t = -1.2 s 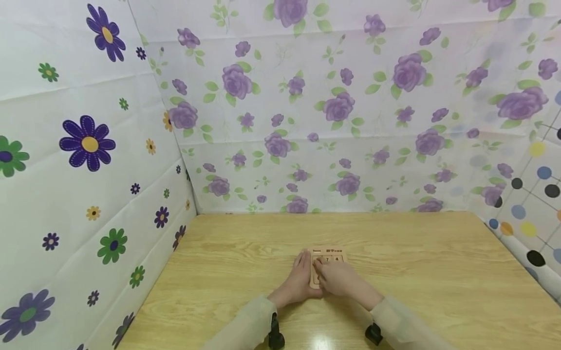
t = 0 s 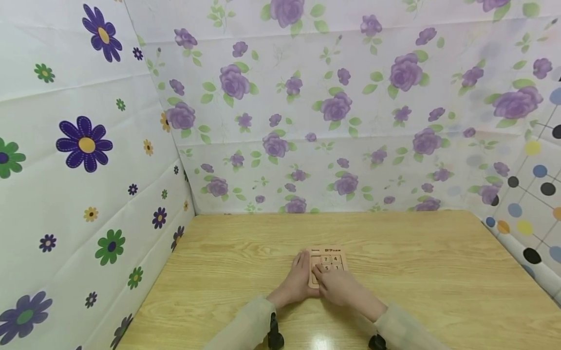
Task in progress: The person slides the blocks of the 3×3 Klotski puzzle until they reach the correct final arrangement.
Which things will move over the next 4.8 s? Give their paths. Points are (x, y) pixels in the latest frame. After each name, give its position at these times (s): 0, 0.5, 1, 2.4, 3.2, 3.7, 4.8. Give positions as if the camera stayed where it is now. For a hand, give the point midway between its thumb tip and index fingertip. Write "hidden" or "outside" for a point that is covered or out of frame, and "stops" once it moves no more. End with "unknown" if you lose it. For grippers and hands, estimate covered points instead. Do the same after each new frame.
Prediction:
right hand: (311, 273) (312, 276) (316, 271) (315, 268) (312, 267) (315, 266) (332, 264)

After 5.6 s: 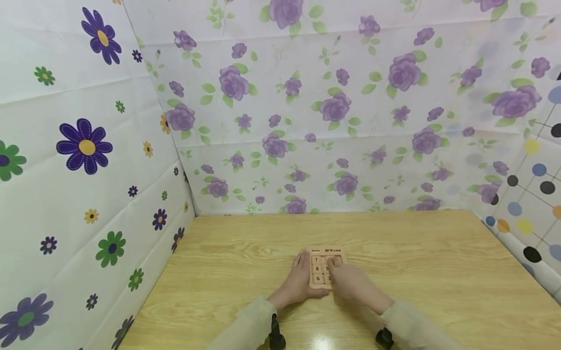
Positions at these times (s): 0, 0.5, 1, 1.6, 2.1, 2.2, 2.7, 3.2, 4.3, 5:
right hand: (326, 266) (323, 266) (322, 267) (330, 270) (335, 277) (335, 277) (333, 272) (332, 266) (334, 273) (336, 284)

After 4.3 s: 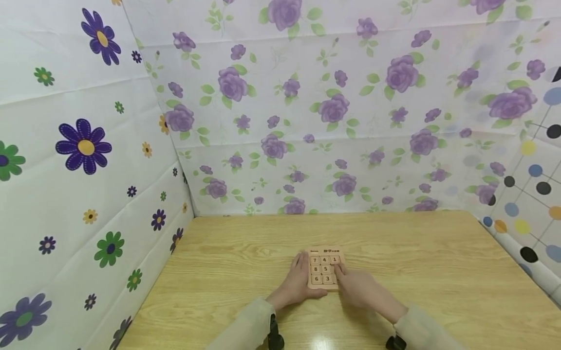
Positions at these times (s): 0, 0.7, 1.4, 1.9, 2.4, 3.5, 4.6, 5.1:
right hand: (333, 273) (334, 285) (335, 283) (334, 280) (334, 276) (324, 281) (330, 284) (332, 283)

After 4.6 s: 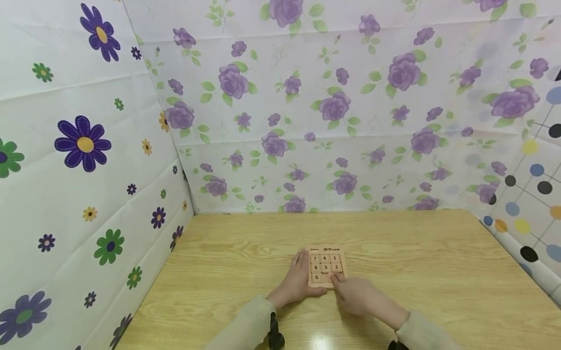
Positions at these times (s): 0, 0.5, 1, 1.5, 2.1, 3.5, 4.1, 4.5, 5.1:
right hand: (330, 282) (333, 281) (335, 282) (326, 279) (314, 286) (323, 287) (327, 287) (322, 283) (314, 274)

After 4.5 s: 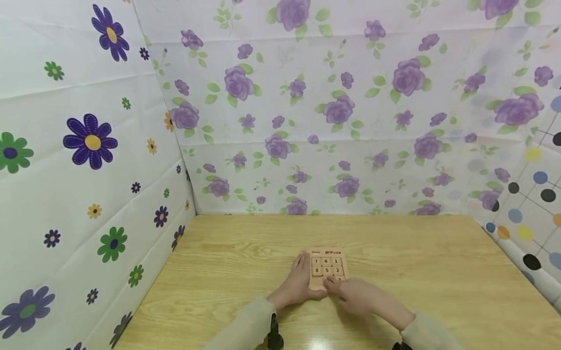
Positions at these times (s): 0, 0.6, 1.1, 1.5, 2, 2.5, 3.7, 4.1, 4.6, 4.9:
right hand: (323, 286) (315, 277) (314, 277) (314, 281) (315, 286) (315, 286) (315, 272) (316, 272) stops

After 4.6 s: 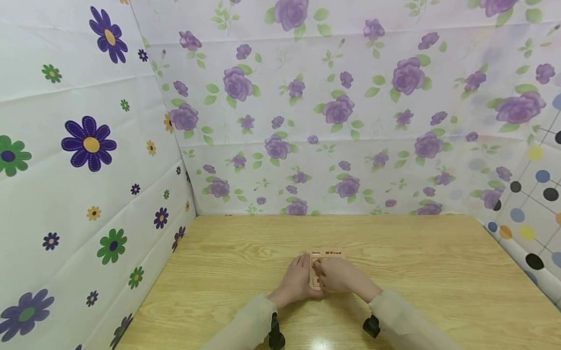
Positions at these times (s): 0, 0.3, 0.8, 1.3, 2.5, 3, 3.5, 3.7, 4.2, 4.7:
wooden number 4 tile: hidden hidden hidden hidden (327, 262) (326, 262) (322, 263) (320, 262) stops

